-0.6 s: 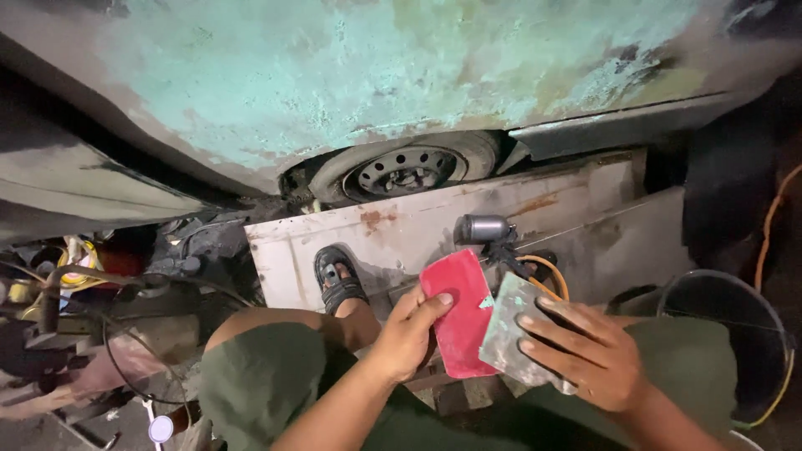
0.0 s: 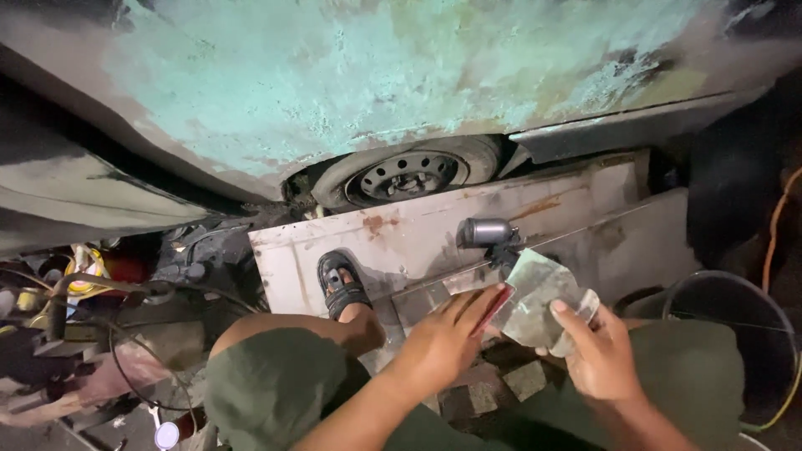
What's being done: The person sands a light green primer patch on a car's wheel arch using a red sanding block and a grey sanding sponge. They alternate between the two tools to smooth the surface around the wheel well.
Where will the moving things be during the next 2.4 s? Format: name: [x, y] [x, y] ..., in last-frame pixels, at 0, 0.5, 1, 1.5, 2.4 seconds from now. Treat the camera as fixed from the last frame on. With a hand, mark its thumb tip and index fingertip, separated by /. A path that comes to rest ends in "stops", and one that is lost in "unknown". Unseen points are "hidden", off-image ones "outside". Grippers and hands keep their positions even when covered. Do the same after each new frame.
red rectangular plastic spreader: [493, 308] [493, 308] [474, 326] [447, 285] [474, 289]
grey scraper with green putty: [541, 301] [544, 299] [514, 318] [528, 300] [526, 275]
left hand: [481, 332]/[499, 287] [458, 331]/[489, 294] [461, 300]/[475, 300] [427, 280]/[440, 283] [439, 315]/[464, 275]
right hand: [557, 339]/[555, 302] [567, 305]/[559, 296] [550, 358]/[525, 325] [557, 325]/[545, 309] [544, 310]/[541, 277]

